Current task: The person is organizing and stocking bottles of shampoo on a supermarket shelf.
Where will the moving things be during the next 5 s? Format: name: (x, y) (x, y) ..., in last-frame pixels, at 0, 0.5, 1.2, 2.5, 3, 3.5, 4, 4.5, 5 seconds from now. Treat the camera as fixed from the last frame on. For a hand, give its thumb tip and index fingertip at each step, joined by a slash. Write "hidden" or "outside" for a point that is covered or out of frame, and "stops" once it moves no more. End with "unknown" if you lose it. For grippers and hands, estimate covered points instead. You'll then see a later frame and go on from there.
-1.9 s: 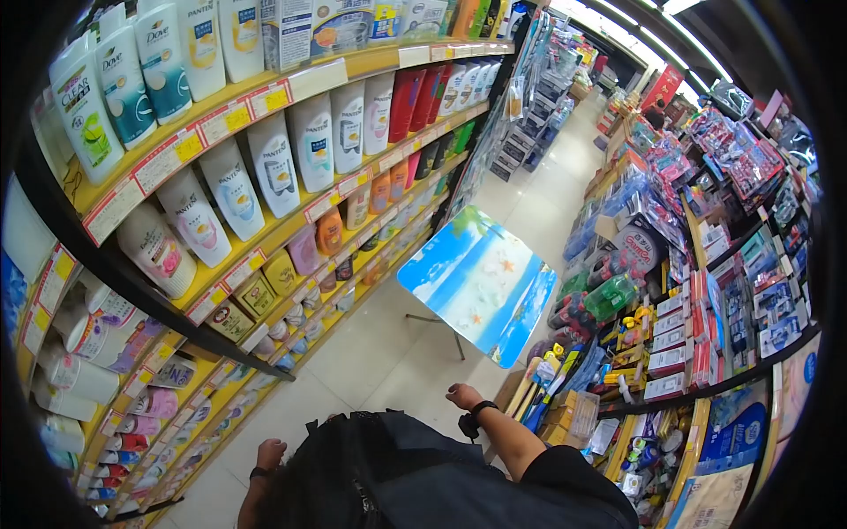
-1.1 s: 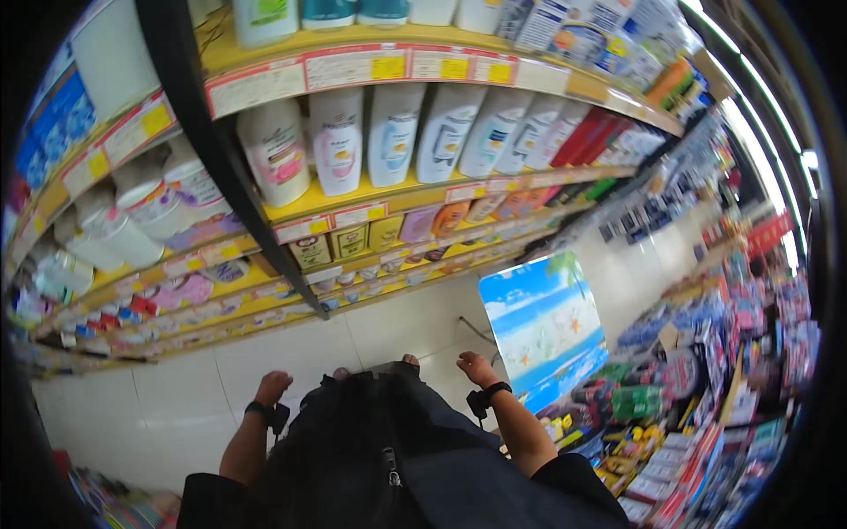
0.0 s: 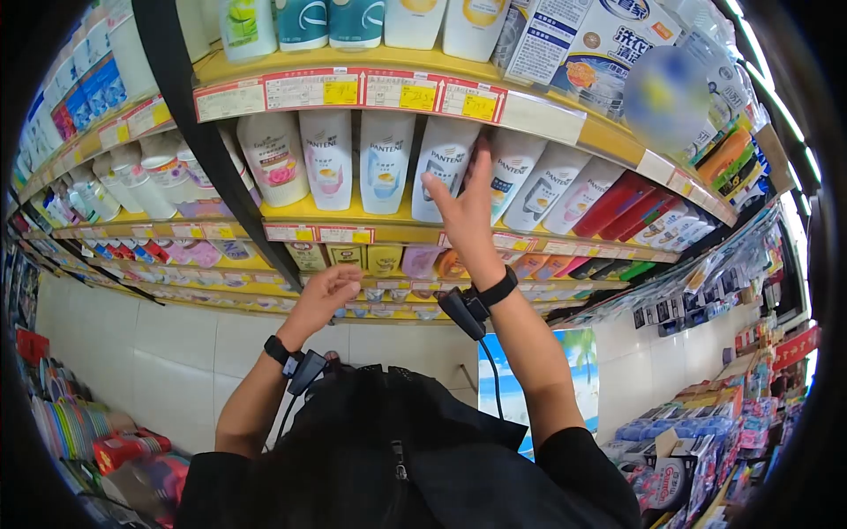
white Pantene bottle, dark gray label: (442, 167) (443, 172) (482, 334) (525, 380) stops
white Pantene bottle, teal label: (511, 172) (511, 172) (511, 172) (511, 172) (511, 172) (511, 172) (499, 178) (520, 209) (565, 321)
left hand: (356, 286)/(359, 271) (372, 279)/(375, 258) (464, 353)/(470, 320) (310, 400)/(304, 392) (321, 387)/(314, 380) (328, 390)/(319, 382) (320, 414)/(312, 409) (320, 397)/(313, 391) (315, 399)/(312, 393)
right hand: (424, 177)/(474, 141) (431, 199)/(470, 160) (508, 359)/(527, 309) (525, 379)/(541, 376) (530, 377)/(554, 360) (531, 225)/(560, 187) (502, 153)/(540, 127) (528, 221)/(559, 175) (576, 326)/(599, 306)

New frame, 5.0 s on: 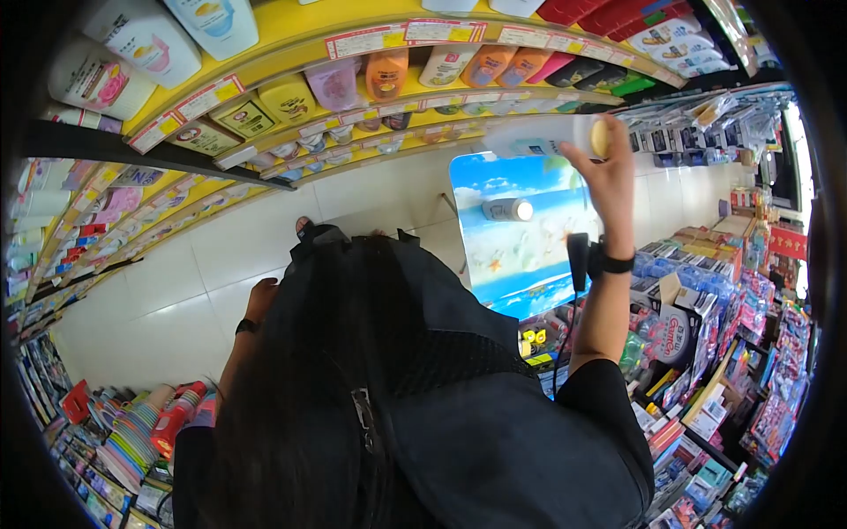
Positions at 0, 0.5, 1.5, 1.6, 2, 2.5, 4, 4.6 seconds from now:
white Pantene bottle, teal label: (545, 138) (544, 195) (537, 230) (537, 230) (522, 235) hidden hidden hidden
white Pantene bottle, light blue label: (214, 19) (214, 19) (214, 19) (214, 19) (214, 19) (214, 19) (180, 160) (196, 183)
white Pantene bottle, pink label: (143, 40) (143, 40) (143, 40) (143, 40) (143, 40) (143, 40) (121, 49) outside
left hand: (278, 286)/(275, 279) (268, 299)/(264, 291) (279, 297)/(272, 290) (282, 296)/(275, 290) (245, 216)/(241, 207) (198, 69)/(155, 29) (190, 175)/(173, 143) (233, 192)/(220, 162)
right hand: (563, 145)/(594, 118) (545, 192)/(567, 184) (541, 231)/(561, 222) (543, 231)/(562, 222) (555, 148)/(571, 129) outside unknown

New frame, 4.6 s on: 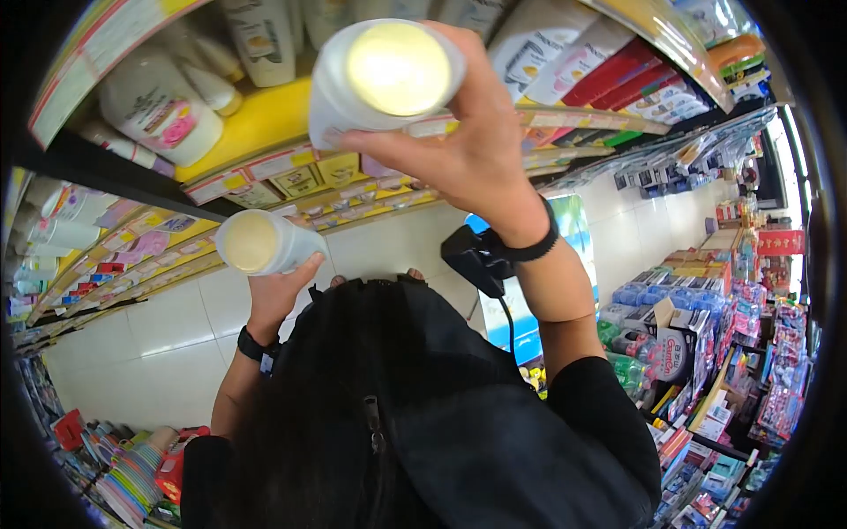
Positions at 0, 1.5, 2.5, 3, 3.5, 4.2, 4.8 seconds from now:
white Pantene bottle, light blue label: (270, 245) (400, 248) (522, 245) (530, 247) (534, 245) (552, 222) (544, 225)
white Pantene bottle, pink label: (377, 82) (548, 234) (618, 239) stops
left hand: (318, 258)/(302, 228) (440, 260)/(416, 240) (495, 264)/(495, 235) (494, 274)/(490, 240) (495, 264)/(492, 234) (470, 251)/(459, 220) (362, 341)/(349, 333)
right hand: (353, 142)/(399, 34) (541, 238)/(554, 230) (534, 261)/(537, 229) (549, 258)/(549, 231) (552, 254)/(551, 228) (559, 231)/(565, 209) (541, 225)/(551, 212)

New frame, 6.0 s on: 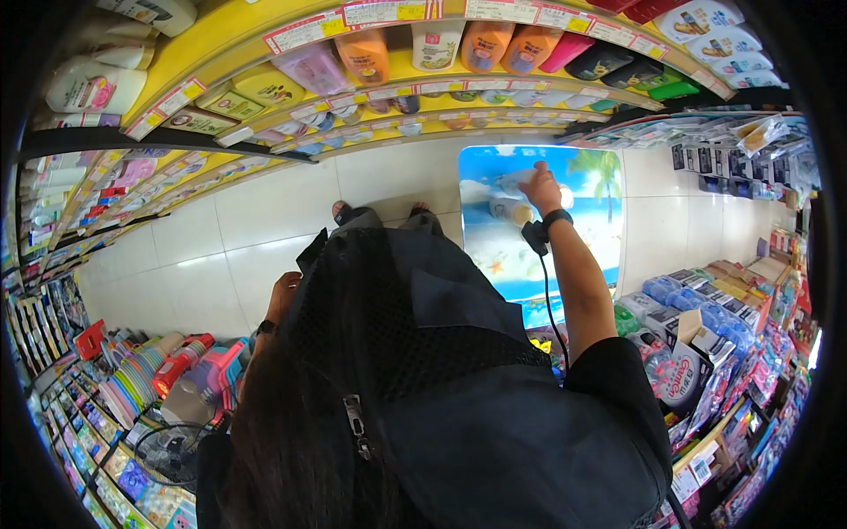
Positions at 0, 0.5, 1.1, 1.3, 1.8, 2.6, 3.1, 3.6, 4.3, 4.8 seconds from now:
white Pantene bottle, light blue label: hidden hidden outside outside outside outside outside (560, 65) (619, 193) (575, 221)
left hand: (303, 283)/(299, 274) (310, 271)/(303, 266) (283, 199)/(281, 194) (240, 176)/(241, 167) (182, 76)/(184, 55) outside outside (493, 77)/(508, 13) (304, 196)/(298, 175) (294, 249)/(287, 239)
right hand: (518, 184)/(535, 165) (521, 178)/(536, 158) (395, 65)/(391, 31) (318, 34)/outside outside (214, 9)/outside unknown

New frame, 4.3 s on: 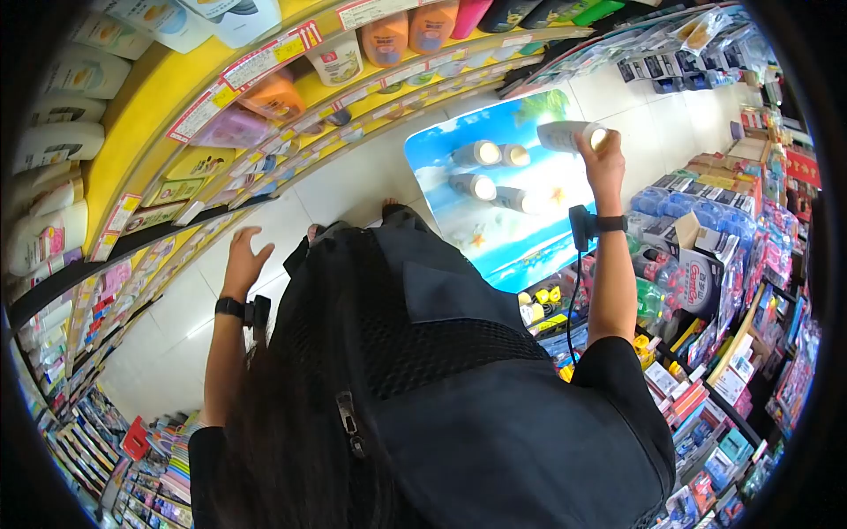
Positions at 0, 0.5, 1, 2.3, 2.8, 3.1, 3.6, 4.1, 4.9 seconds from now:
white Pantene bottle, light blue label: (570, 136) (538, 173) (536, 184) (526, 191) stops
white Pantene bottle, dark gray label: hidden hidden hidden outside outside outside (144, 132) (169, 209) (202, 231)
white Pantene bottle, light blue label: (103, 39) (103, 39) (103, 39) (103, 39) (103, 39) (103, 39) (103, 39) (103, 39) (120, 34)
left hand: (270, 247)/(258, 230) (282, 295)/(272, 288) (289, 304)/(280, 297) (301, 301)/(292, 299) (294, 287)/(286, 283) (290, 278)/(284, 272) (229, 207)/(207, 180) (208, 205)/(159, 170) (217, 247)/(194, 231)
right hand: (576, 137)/(600, 135) (542, 165)/(564, 161) (535, 186)/(555, 179) unknown

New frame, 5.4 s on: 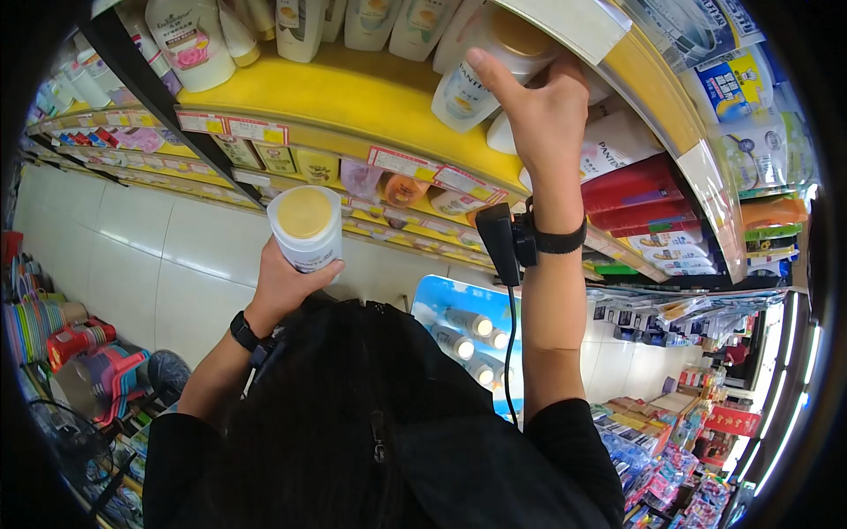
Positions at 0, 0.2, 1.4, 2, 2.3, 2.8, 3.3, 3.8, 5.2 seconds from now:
white Pantene bottle, dark gray label: (307, 229) (305, 234) (364, 325) (380, 336) (361, 330) (374, 319) (355, 291) (344, 287) (339, 287)
white Pantene bottle, light blue label: (487, 75) (491, 79) (425, 244) (420, 253) (427, 242) (564, 304) (543, 315) (518, 312) (504, 327)
left hand: (337, 266)/(321, 234) (335, 271)/(317, 238) (373, 373)/(375, 259) (378, 369)/(382, 317) (382, 366)/(390, 317) (400, 347)/(406, 309) (372, 322)/(378, 283) (365, 316)/(363, 282) (360, 316)/(358, 284)
right hand: (471, 62)/(512, 45) (470, 75)/(518, 39) (424, 265)/(469, 160) (401, 274)/(454, 181) (409, 275)/(458, 192) (570, 310)/(599, 277) (550, 309)/(568, 307) (522, 306)/(541, 306) (505, 328)/(522, 325)

